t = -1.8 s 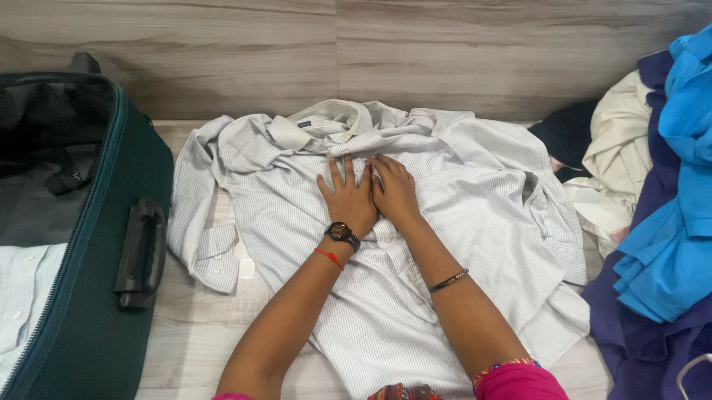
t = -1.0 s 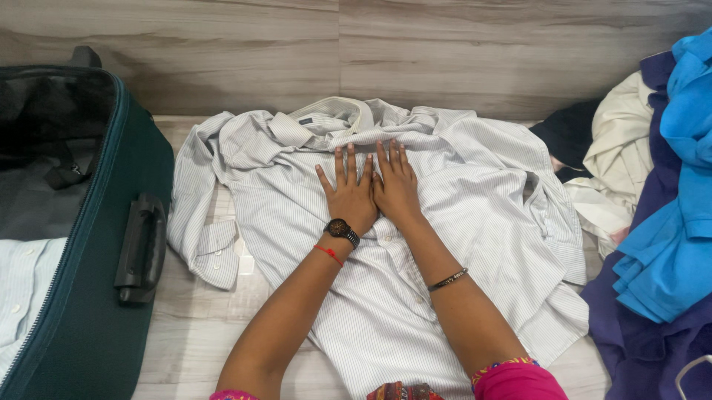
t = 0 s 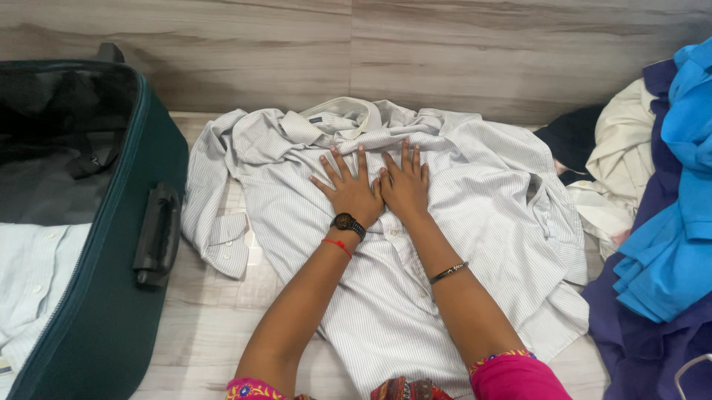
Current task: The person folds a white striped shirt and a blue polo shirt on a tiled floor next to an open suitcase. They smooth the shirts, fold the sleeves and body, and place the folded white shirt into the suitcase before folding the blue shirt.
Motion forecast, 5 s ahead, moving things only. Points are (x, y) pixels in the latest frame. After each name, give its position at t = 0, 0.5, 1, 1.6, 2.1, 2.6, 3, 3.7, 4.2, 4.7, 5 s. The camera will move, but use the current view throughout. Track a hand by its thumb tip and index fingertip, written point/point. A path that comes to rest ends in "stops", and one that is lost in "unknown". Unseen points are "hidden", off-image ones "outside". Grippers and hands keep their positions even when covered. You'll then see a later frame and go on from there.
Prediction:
white striped shirt: (392, 236) (393, 274) (382, 301) (378, 276) (445, 229) (451, 168) (372, 250) (384, 275) (381, 262) (387, 249) (387, 275)
left hand: (378, 178)/(359, 147) (389, 315)/(363, 274) (297, 255)/(275, 219) (217, 201)/(211, 188) (360, 50)/(362, 54) (246, 21)/(263, 9) (228, 127)/(236, 105) (339, 211)/(326, 207) (307, 187)/(301, 178) (309, 147)/(302, 128) (377, 218)/(364, 203)
right hand: (383, 174)/(386, 154) (406, 287)/(408, 261) (420, 220)/(426, 199) (517, 177)/(512, 183) outside/(708, 81) (477, 345)/(450, 317) (363, 366)/(330, 340) (497, 193)/(492, 176) (498, 161)/(504, 138) (527, 147)/(536, 150) (540, 152)/(544, 155)

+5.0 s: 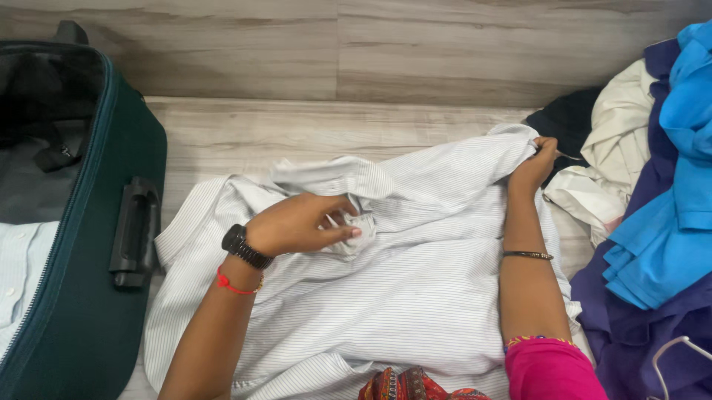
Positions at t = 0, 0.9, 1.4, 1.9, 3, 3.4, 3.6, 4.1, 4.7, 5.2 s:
white striped shirt: (373, 272) (370, 220) (370, 231) (367, 224) (378, 233) (373, 229) (374, 238) (370, 247) (364, 193) (376, 201)
left hand: (359, 220)/(346, 202) (215, 46)/(202, 27) (292, 140)/(280, 119) (295, 121)/(276, 111) (284, 181)/(277, 157) (316, 377)/(334, 318) outside/(314, 353) outside/(266, 386) (189, 230)/(213, 231) (220, 284)/(181, 265)
right hand: (531, 143)/(534, 145) (555, 124)/(560, 117) (475, 133)/(500, 106) (469, 118)/(492, 101) (599, 296)/(610, 300) (578, 314)/(601, 304) (612, 300)/(625, 300) (594, 320)/(597, 309) (563, 244)/(559, 241) (581, 254)/(608, 265)

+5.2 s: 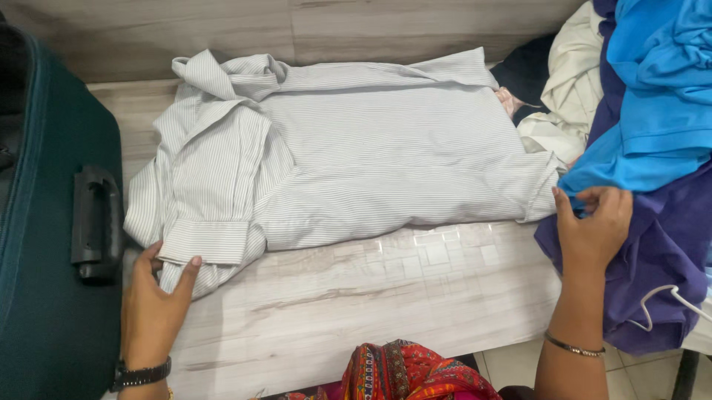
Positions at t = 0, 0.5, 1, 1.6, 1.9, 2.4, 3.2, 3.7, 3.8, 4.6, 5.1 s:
white striped shirt: (350, 161) (346, 156) (354, 161) (351, 174) (353, 175) (342, 184) (343, 180) (346, 181) (347, 183) (342, 223) (351, 220)
left hand: (199, 261)/(155, 248) (174, 256)/(152, 243) (169, 278)/(149, 254) (181, 291)/(169, 279) (184, 286)/(166, 275) (184, 282)/(172, 286) (158, 320)/(165, 298) (198, 334)/(190, 291) (190, 340)/(195, 304) (203, 151)/(172, 135) (162, 117)/(151, 119)
right hand: (552, 193)/(577, 201) (584, 187)/(590, 183) (607, 204)/(618, 209) (488, 199)/(508, 188) (266, 307)/(250, 255) (410, 91)/(402, 91) (520, 160)/(529, 142) (465, 237)/(465, 193) (462, 250)/(455, 209) (457, 113)/(459, 92) (495, 87)/(492, 84)

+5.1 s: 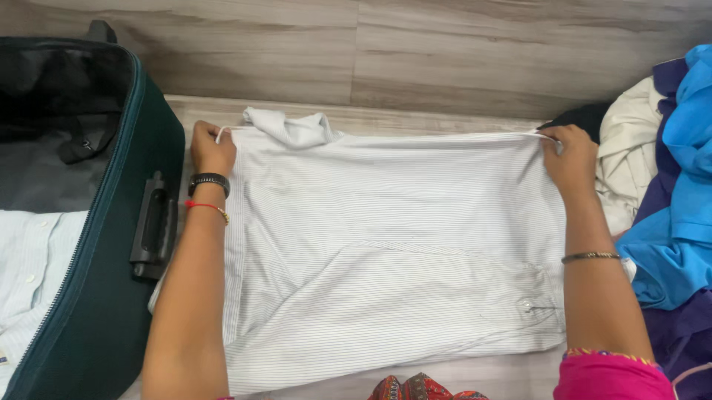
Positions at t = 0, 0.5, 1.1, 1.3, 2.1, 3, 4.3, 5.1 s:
white striped shirt: (389, 250) (388, 289) (389, 279) (385, 279) (382, 280) (378, 276) (387, 280) (383, 287)
left hand: (231, 132)/(221, 132) (239, 249)/(224, 253) (264, 261)/(255, 250) (254, 250)/(250, 250) (263, 261)/(253, 251) (257, 254)/(251, 250) (260, 265)/(256, 257) (255, 241)/(260, 225)
right hand: (548, 141)/(545, 138) (575, 232)/(563, 225) (296, 172)/(303, 151) (335, 142)/(345, 136) (497, 148)/(493, 130) (500, 115)/(512, 96) (572, 233)/(576, 223) (556, 217)/(556, 205)

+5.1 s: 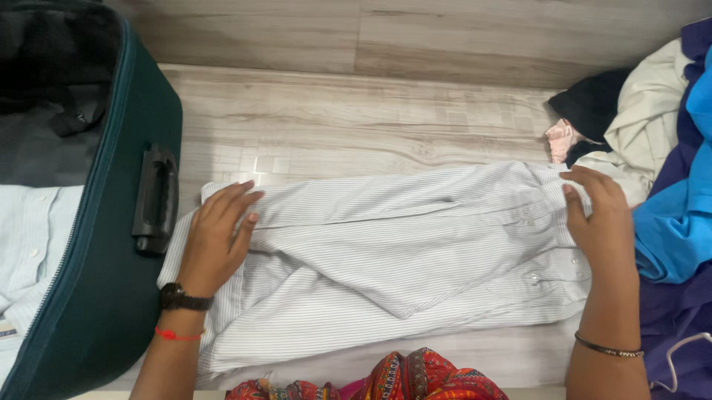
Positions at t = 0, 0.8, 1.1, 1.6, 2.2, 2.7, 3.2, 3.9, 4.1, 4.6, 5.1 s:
white striped shirt: (384, 261) (373, 238) (372, 230) (374, 228) (387, 230) (325, 241) (331, 244) (326, 242) (324, 240) stops
left hand: (253, 215)/(258, 199) (336, 178)/(327, 144) (540, 193)/(530, 154) (535, 191)/(522, 163) (537, 175)/(543, 174) (357, 216)/(356, 211) (365, 170)/(349, 164) (376, 162)/(353, 147) (360, 148)/(353, 151) (318, 163)/(320, 141) (295, 162)/(296, 150)
right hand: (563, 191)/(564, 178) (558, 277)/(543, 281) (541, 280)/(555, 265) (562, 227)/(565, 209) (566, 174)/(573, 150) (394, 253)/(391, 205) (410, 184)/(419, 151) (399, 191)/(402, 165) (401, 189)/(407, 164) (405, 185)/(410, 166) (406, 185)/(408, 170)

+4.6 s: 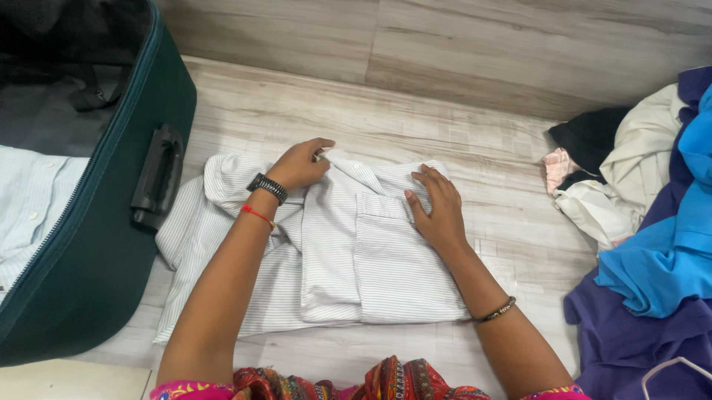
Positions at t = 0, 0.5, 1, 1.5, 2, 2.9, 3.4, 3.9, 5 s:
white striped shirt: (319, 242) (317, 238) (321, 241) (322, 242) (322, 242) (386, 238) (348, 234) (330, 234) (300, 238)
left hand: (324, 164)/(328, 143) (302, 160)/(304, 148) (307, 162)/(311, 148) (331, 196)/(332, 187) (346, 200)/(340, 194) (407, 264)/(406, 219) (257, 231)/(301, 225) (264, 232)/(254, 206) (223, 308)/(207, 299)
right hand: (407, 194)/(414, 176) (408, 194)/(411, 180) (409, 196)/(402, 186) (395, 213)/(389, 200) (405, 211)/(394, 202) (516, 216)/(509, 202) (415, 207)/(409, 179) (355, 241)/(359, 197) (350, 175)/(351, 146)

